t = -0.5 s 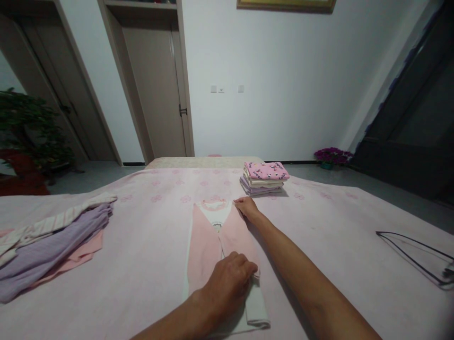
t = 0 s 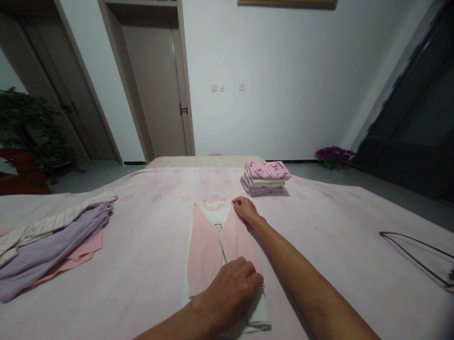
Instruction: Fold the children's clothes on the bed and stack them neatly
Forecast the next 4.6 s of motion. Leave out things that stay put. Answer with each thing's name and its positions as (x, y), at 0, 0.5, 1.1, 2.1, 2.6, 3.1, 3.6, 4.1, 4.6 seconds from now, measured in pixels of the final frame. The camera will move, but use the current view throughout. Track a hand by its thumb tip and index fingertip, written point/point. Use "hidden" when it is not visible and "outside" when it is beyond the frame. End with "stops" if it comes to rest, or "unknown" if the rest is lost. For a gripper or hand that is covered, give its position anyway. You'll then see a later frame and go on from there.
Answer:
white shirt with pink sleeves: (222, 253) (222, 252) (223, 255) (223, 265) (220, 263) (220, 265) (220, 265) (222, 259) (221, 253)
left hand: (255, 289)/(257, 290) (262, 296)/(257, 294) (245, 305)/(256, 297) (219, 264)/(222, 265) (191, 227)/(189, 226) (189, 221)/(185, 221) (208, 246)/(209, 242) (218, 285)/(229, 283) (223, 294)/(235, 292)
right hand: (237, 207)/(233, 203) (236, 203)/(237, 198) (242, 205)/(239, 201) (246, 226)/(241, 222) (238, 244)/(238, 237) (242, 238)/(236, 238) (240, 230)/(236, 227) unknown

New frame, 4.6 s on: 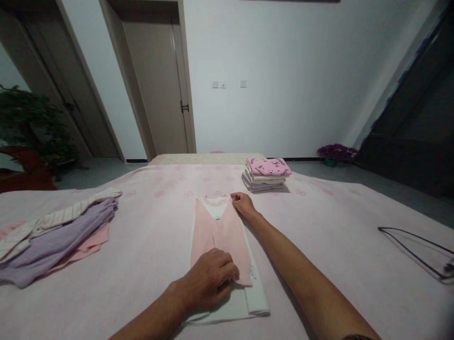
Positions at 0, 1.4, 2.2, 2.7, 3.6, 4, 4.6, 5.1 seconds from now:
left hand: (224, 283)/(235, 281) (252, 314)/(261, 279) (217, 254)/(221, 235) (220, 263)/(221, 240) (212, 295)/(224, 291) (212, 295)/(224, 293) (214, 295)/(224, 289) (221, 275)/(222, 281)
right hand: (234, 202)/(230, 197) (233, 204)/(228, 201) (230, 244)/(228, 225) (231, 244)/(228, 226) (232, 244)/(228, 229) (220, 234)/(213, 227) (218, 230)/(216, 228) (221, 236)/(219, 222)

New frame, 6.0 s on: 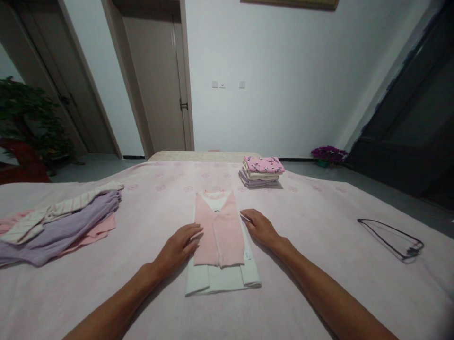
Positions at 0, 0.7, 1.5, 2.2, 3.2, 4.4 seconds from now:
white shirt with pink sleeves: (220, 239) (219, 239) (219, 239) (218, 217) stops
left hand: (198, 241)/(204, 231) (189, 251)/(197, 247) (191, 250)/(205, 247) (197, 219)/(197, 224) (193, 214)/(192, 209) (188, 243)/(199, 219)
right hand: (246, 221)/(238, 213) (247, 239)/(237, 239) (246, 250)/(231, 241) (242, 216)/(237, 212) (239, 209)/(235, 206) (245, 227)/(237, 215)

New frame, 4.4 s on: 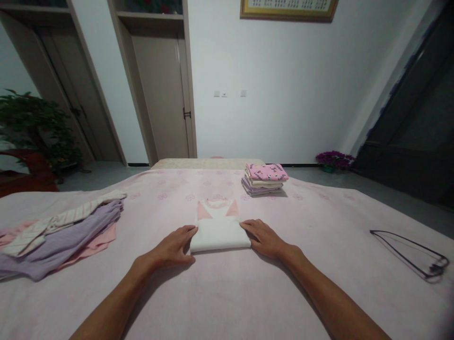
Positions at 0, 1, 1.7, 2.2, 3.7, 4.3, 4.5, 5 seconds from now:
white shirt with pink sleeves: (219, 230) (218, 223) (218, 239) (215, 218) (220, 228) (222, 230) (222, 230) (218, 226)
left hand: (189, 257)/(200, 230) (192, 227)/(194, 233) (191, 254)/(200, 242) (193, 217)/(194, 222) (194, 228)/(197, 228) (219, 237)/(223, 221) (219, 249)/(225, 231) (216, 235)/(217, 240)
right hand: (248, 240)/(239, 226) (245, 230)/(236, 221) (242, 240)/(234, 234) (238, 215)/(238, 222) (246, 226)/(238, 223) (233, 226)/(226, 216) (238, 225)/(230, 223) (221, 248)/(217, 221)

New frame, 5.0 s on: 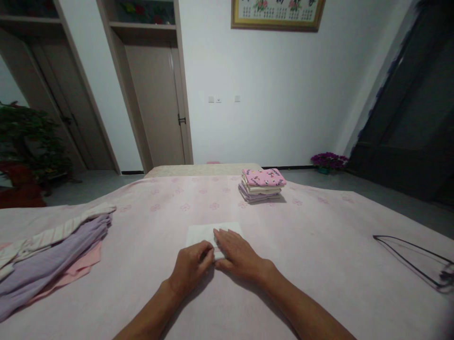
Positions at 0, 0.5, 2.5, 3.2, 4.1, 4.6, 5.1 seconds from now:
white shirt with pink sleeves: (214, 241) (204, 240) hidden hidden (268, 173) stops
left hand: (211, 251)/(213, 256) (175, 225)/(180, 227) (187, 224)/(190, 229) (189, 224)/(191, 229) (191, 224)/(193, 229) (189, 223)/(192, 228) (145, 223)/(149, 218)
right hand: (218, 266)/(212, 234) (221, 238)/(212, 233) unknown

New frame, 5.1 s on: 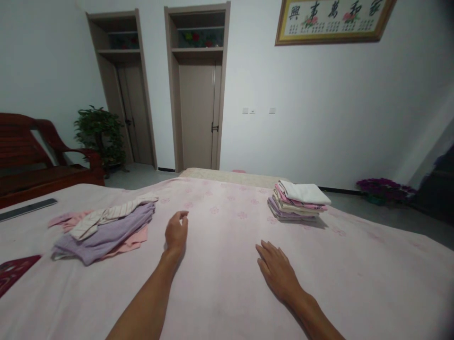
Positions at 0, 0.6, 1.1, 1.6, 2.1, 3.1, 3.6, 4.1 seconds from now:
cream striped shirt: (110, 214) (110, 214) (155, 204) (220, 250) (217, 249) (242, 262) (244, 268) (244, 270)
left hand: (185, 218)/(187, 214) (126, 213)/(114, 210) (178, 209)/(179, 208) (214, 242)/(216, 240) (207, 244)/(206, 248) (228, 267)/(231, 265) (237, 276)/(239, 283) (240, 278)/(242, 289)
right hand: (261, 260)/(256, 248) (262, 258)/(257, 247) (262, 258)/(257, 248) (268, 252)/(261, 245) (254, 280)/(247, 265) (286, 246)/(281, 237) (280, 249)/(278, 238) (278, 249)/(276, 238)

